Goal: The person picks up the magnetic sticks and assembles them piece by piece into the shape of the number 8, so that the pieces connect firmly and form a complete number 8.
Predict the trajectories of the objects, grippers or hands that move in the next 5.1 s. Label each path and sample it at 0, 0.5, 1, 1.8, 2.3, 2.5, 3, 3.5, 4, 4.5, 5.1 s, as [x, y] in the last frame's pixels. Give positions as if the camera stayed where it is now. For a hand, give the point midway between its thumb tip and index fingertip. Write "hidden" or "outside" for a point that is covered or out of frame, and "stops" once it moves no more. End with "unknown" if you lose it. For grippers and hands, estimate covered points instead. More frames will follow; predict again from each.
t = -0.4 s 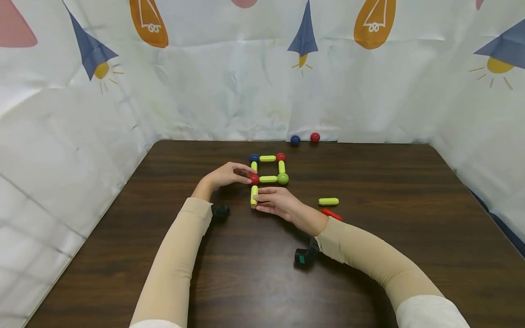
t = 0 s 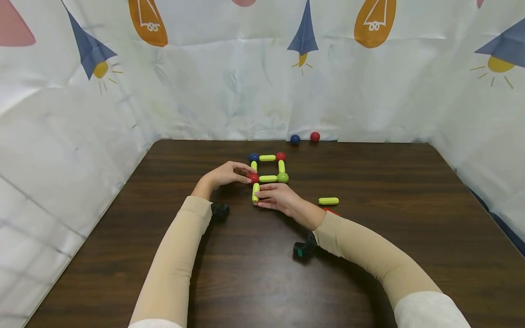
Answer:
right hand: [248, 192] [246, 191] [246, 191] [258, 179] [284, 150] [291, 145] [307, 135] [312, 134] [312, 133] [308, 133] [308, 136]

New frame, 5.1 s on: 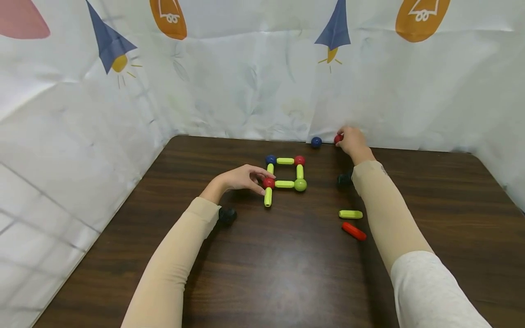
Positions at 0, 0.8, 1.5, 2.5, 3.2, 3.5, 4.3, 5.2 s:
red magnetic ball: [338, 140] [342, 140] [348, 140] [337, 158] [306, 188] [294, 195] [276, 211] [267, 213]
right hand: [332, 138] [335, 137] [339, 138] [328, 159] [297, 189] [286, 195] [264, 213] [254, 216]

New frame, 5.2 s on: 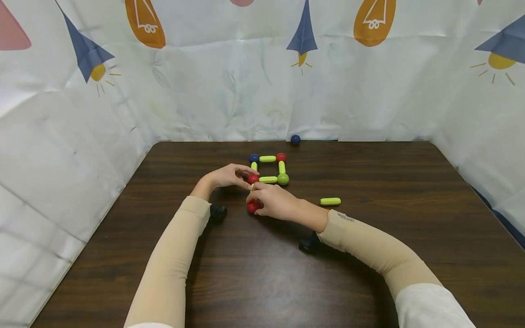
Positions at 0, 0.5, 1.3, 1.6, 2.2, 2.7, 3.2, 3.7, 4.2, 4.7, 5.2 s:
yellow-green magnetic stick: [331, 201] [331, 201] [331, 201] [331, 201] [331, 201] [330, 201] [329, 200] [318, 195] [302, 192] [284, 196] [276, 202]
left hand: [247, 181] [247, 181] [241, 179] [241, 182] [242, 199] [246, 208] stops
right hand: [242, 211] [244, 209] [265, 196] [278, 193] [312, 197] [320, 201] [320, 205] [309, 198] [293, 196] [274, 201] [266, 207]

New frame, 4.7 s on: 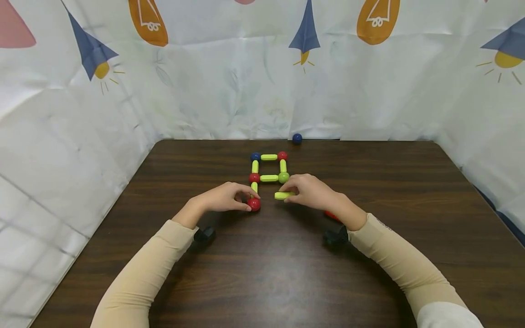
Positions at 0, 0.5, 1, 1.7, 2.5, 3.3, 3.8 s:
yellow-green magnetic stick: [285, 195] [277, 200] [272, 205] stops
left hand: [246, 206] [245, 206] [245, 205] [245, 205] [245, 204] [256, 207] [257, 209]
right hand: [275, 199] [267, 205] [262, 208] [259, 210] [265, 207] [294, 173] [298, 146]

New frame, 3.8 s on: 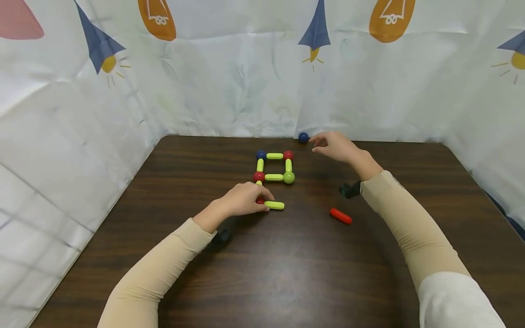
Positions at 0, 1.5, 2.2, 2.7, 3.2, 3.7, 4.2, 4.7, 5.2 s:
blue magnetic ball: [304, 138] [302, 138] [304, 137] [305, 149] [302, 166] [297, 187] [295, 197] [294, 205] [291, 206]
right hand: [305, 146] [297, 136] [297, 137] [298, 149] [294, 168] [289, 188] [288, 199] [285, 207] [282, 209]

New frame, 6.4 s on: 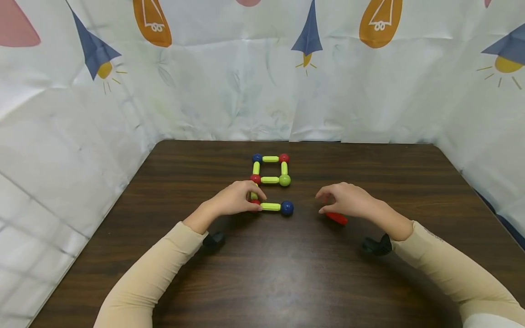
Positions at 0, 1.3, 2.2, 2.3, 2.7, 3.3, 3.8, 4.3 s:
red magnetic stick: [336, 218] [331, 210] [298, 189] [296, 188] [291, 187] [287, 191] stops
left hand: [255, 206] [246, 184] [249, 185] [250, 185] [250, 185] [250, 185] [251, 184] [265, 207]
right hand: [312, 208] [321, 212] [290, 188] [287, 187] [284, 186] [280, 192] stops

